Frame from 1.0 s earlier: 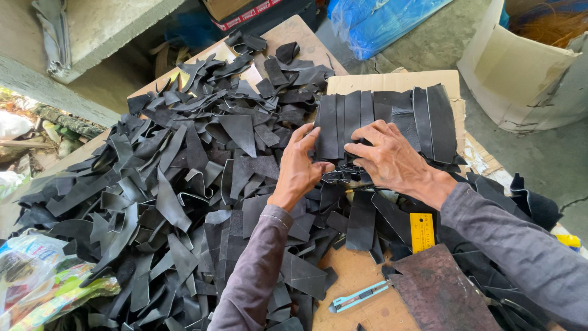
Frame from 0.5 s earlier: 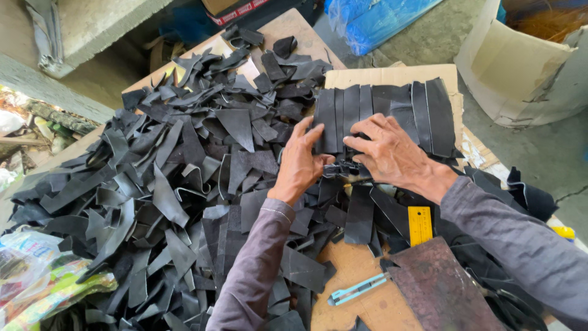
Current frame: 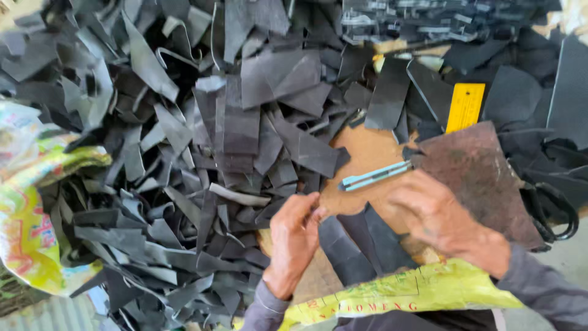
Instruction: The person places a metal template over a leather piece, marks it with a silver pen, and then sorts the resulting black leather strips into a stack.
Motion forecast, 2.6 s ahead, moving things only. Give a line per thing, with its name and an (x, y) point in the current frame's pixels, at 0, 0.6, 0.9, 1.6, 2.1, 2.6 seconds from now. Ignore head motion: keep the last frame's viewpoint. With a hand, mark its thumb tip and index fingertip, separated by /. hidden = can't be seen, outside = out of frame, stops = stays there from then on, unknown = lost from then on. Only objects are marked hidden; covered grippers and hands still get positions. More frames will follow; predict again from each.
rectangular black leather strip: (345, 251) (361, 242) (348, 294) (339, 190) (362, 120) (360, 119)
pointed black leather pieces: (380, 241) (395, 239) (380, 309) (420, 213) (422, 118) (402, 119)
left hand: (325, 209)/(318, 193) (354, 219)/(340, 195) (341, 290)/(327, 266) (316, 150)/(326, 146) (361, 89)/(364, 79) (353, 86)/(358, 74)
right hand: (402, 214)/(389, 198) (381, 216)/(376, 192) (367, 278)/(358, 263) (437, 204)/(439, 191) (427, 93)/(427, 78) (396, 90)/(400, 76)

